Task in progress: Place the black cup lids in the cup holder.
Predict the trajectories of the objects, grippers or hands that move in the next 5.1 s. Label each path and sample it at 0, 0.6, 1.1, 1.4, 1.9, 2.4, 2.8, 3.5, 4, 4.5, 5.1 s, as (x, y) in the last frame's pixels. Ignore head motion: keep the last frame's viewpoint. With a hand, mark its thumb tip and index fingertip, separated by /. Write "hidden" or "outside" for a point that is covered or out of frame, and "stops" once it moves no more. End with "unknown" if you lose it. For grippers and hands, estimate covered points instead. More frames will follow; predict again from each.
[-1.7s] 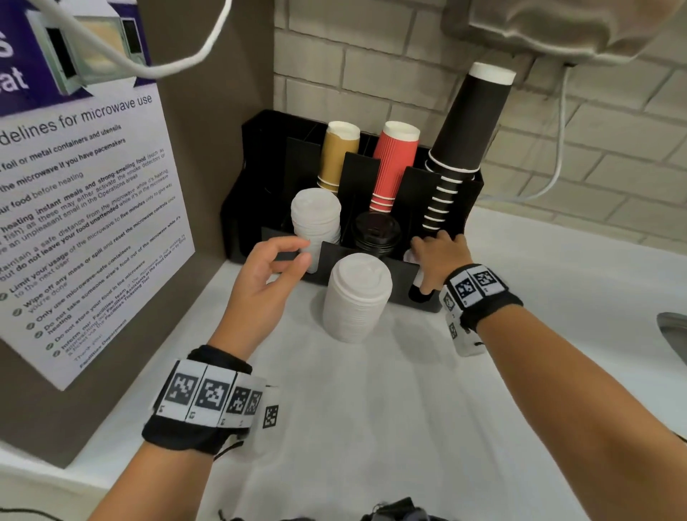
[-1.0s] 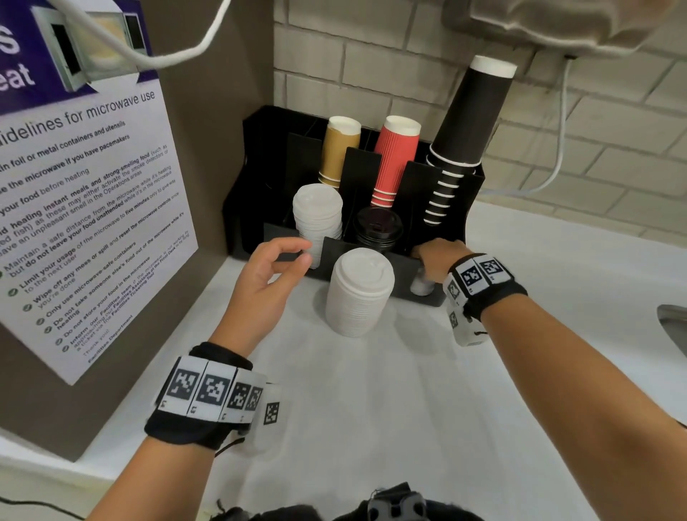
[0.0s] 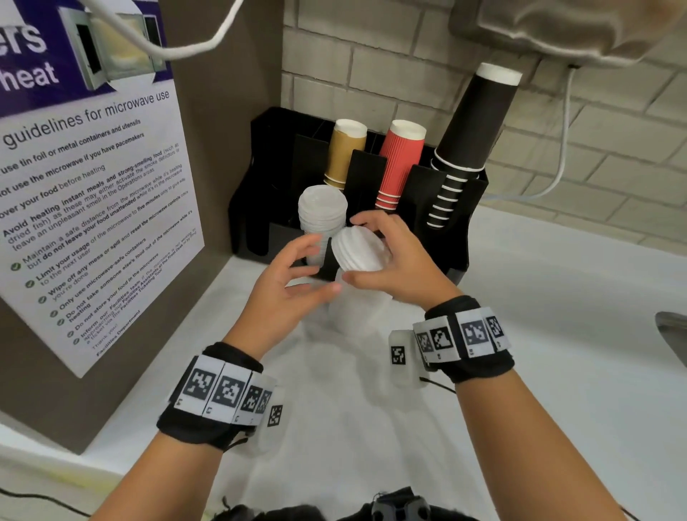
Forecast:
small stack of white lids: (359, 250) (347, 256) (439, 215) (428, 244) (421, 281) (419, 282) (430, 273) (430, 273) (430, 273) hidden hidden
small stack of white lids: hidden hidden (365, 279) (365, 279) (365, 279) (365, 279) (365, 279) (358, 255) (364, 285) (372, 283) (379, 266)
left hand: (339, 285)/(325, 234) (358, 300)/(327, 218) (326, 278)/(307, 226) (331, 279)/(320, 241) (326, 279)/(315, 243) (327, 277)/(317, 241) (310, 276)/(319, 255) (339, 294)/(323, 242) (370, 323)/(354, 240) (383, 328)/(365, 236) (380, 319)/(354, 223)
right hand: (343, 276)/(352, 224) (342, 279)/(342, 224) (419, 241)/(439, 195) (432, 272)/(426, 229) (422, 292)/(406, 257) (423, 296)/(422, 271) (402, 247)/(396, 230) (345, 277)/(354, 226) (361, 282)/(356, 241) (376, 287)/(375, 241) (370, 281)/(385, 235)

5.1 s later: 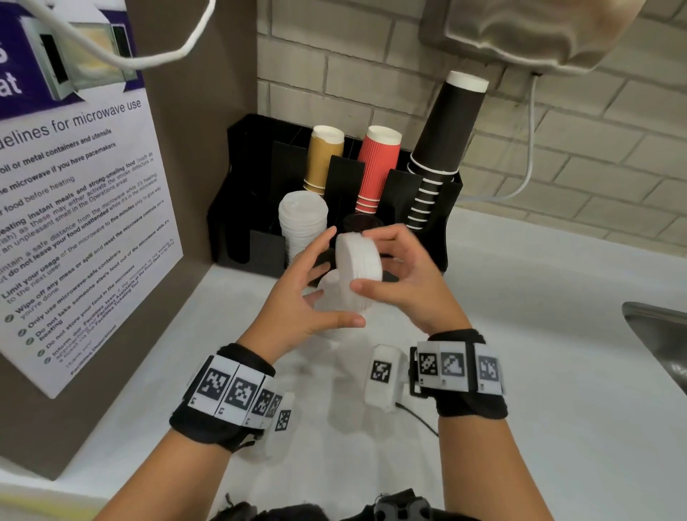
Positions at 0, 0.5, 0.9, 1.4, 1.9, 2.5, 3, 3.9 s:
small stack of white lids: (357, 269) (410, 239) (403, 250) (403, 276) (409, 262) stops
small stack of white lids: hidden (345, 288) (345, 288) (345, 288) (345, 288) (336, 284) (344, 270) (417, 215)
left hand: (363, 321)/(334, 228) (313, 281)/(300, 242) (320, 281)/(308, 245) (318, 282)/(306, 246) (298, 276)/(302, 258) (290, 281)/(296, 260) (353, 311)/(330, 234) (338, 299)/(319, 237)
right hand: (351, 285)/(365, 238) (408, 264)/(405, 225) (407, 279)/(398, 240) (404, 295)/(393, 255) (393, 256)/(385, 233) (327, 311)/(328, 262) (342, 278)/(338, 235) (399, 232)/(422, 197)

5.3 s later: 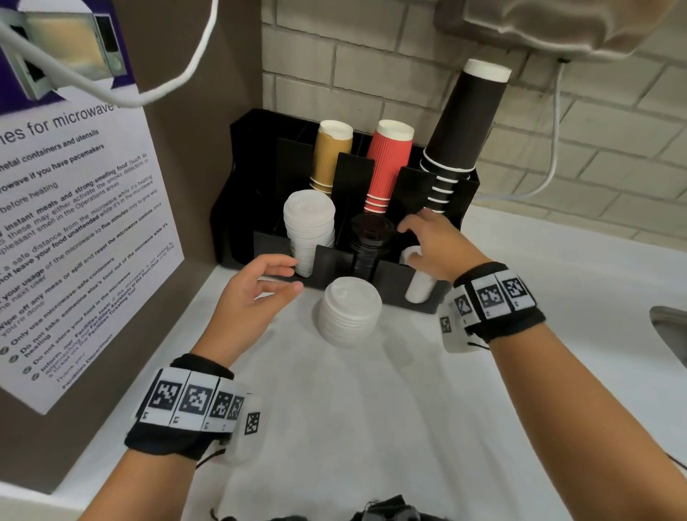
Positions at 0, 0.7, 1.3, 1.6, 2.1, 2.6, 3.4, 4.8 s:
small stack of white lids: (352, 300) (341, 300) (360, 290) (362, 293) (360, 298) (410, 233) (417, 257) (427, 258)
small stack of white lids: hidden hidden hidden hidden hidden (353, 308) (353, 308) (338, 313)
left hand: (298, 283)/(296, 262) (294, 285)/(296, 267) (372, 333)/(348, 237) (378, 346)/(350, 246) (382, 350)/(352, 248) (349, 322)/(323, 242) (307, 292)/(301, 263) (299, 290)/(298, 269)
right hand: (411, 258)/(401, 230) (335, 327)/(338, 280) (353, 294)/(350, 242) (355, 301)/(352, 247) (352, 308)/(351, 248) (390, 248)/(408, 195) (423, 280)/(408, 238) (336, 341)/(326, 286)

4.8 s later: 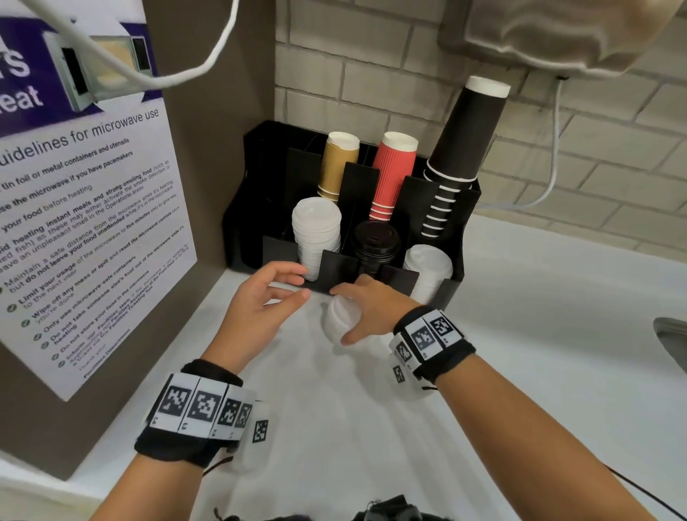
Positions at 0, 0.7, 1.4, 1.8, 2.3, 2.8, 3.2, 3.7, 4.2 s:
small stack of white lids: (343, 313) (357, 284) (392, 255) (431, 247) (423, 257) stops
small stack of white lids: hidden hidden (356, 314) (356, 314) (356, 314) (356, 314) (356, 314) (342, 315) (342, 287)
left hand: (306, 291)/(306, 271) (359, 328)/(339, 251) (342, 306)/(327, 249) (306, 291)/(304, 266) (308, 290)/(306, 265) (308, 289)/(307, 266) (308, 292)/(309, 271) (301, 293)/(301, 274) (356, 327)/(333, 247)
right hand: (340, 343)/(331, 290) (344, 308)/(342, 254) (371, 280)/(383, 224) (429, 274)/(421, 228) (430, 283)/(414, 241) (423, 285)/(429, 248) (371, 289)/(361, 256) (342, 344)/(334, 296) (329, 309)/(331, 255)

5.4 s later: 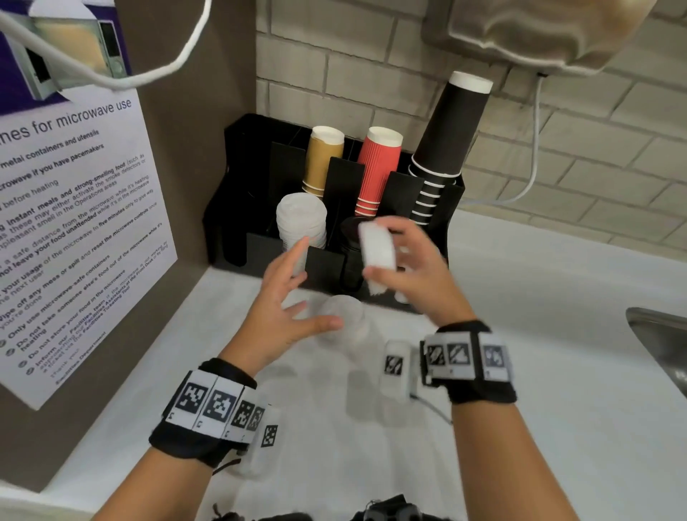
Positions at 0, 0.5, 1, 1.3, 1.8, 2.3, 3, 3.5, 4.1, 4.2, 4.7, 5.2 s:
small stack of white lids: (377, 254) (414, 231) (411, 233) (407, 239) (414, 252) stops
small stack of white lids: (342, 319) (342, 319) (342, 319) (342, 319) (342, 319) (342, 319) (329, 320) (328, 335) (357, 300) (358, 297) (366, 279) (434, 225)
left hand: (342, 321)/(309, 238) (291, 297)/(280, 255) (292, 296)/(285, 259) (290, 300)/(282, 262) (290, 300)/(283, 264) (299, 300)/(293, 265) (292, 298)/(294, 277) (313, 307)/(311, 275) (362, 349)/(349, 245) (367, 350)/(349, 243) (356, 336)/(337, 237) (299, 293)/(298, 260)
right hand: (360, 274)/(374, 225) (417, 250)/(405, 216) (419, 255)/(398, 230) (415, 258)/(397, 225) (405, 282)/(402, 229) (404, 272)/(411, 233) (326, 345)/(327, 294) (331, 360)/(319, 314) (350, 315)/(347, 247) (349, 315)/(348, 246) (348, 303)/(353, 240) (423, 240)/(421, 202)

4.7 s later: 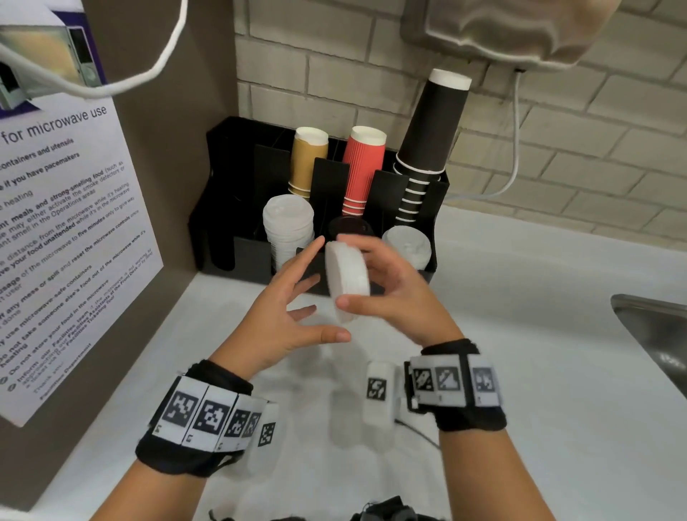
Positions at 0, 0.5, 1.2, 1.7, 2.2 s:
small stack of white lids: (347, 278) (417, 222) (394, 239) (401, 242) (401, 242)
left hand: (345, 335)/(323, 237) (287, 295)/(285, 262) (297, 291)/(294, 263) (301, 293)/(299, 265) (311, 286)/(320, 268)
right hand: (336, 302)/(339, 240) (410, 237)/(406, 199) (382, 252)/(389, 225) (387, 254)/(391, 222) (392, 259)/(394, 229)

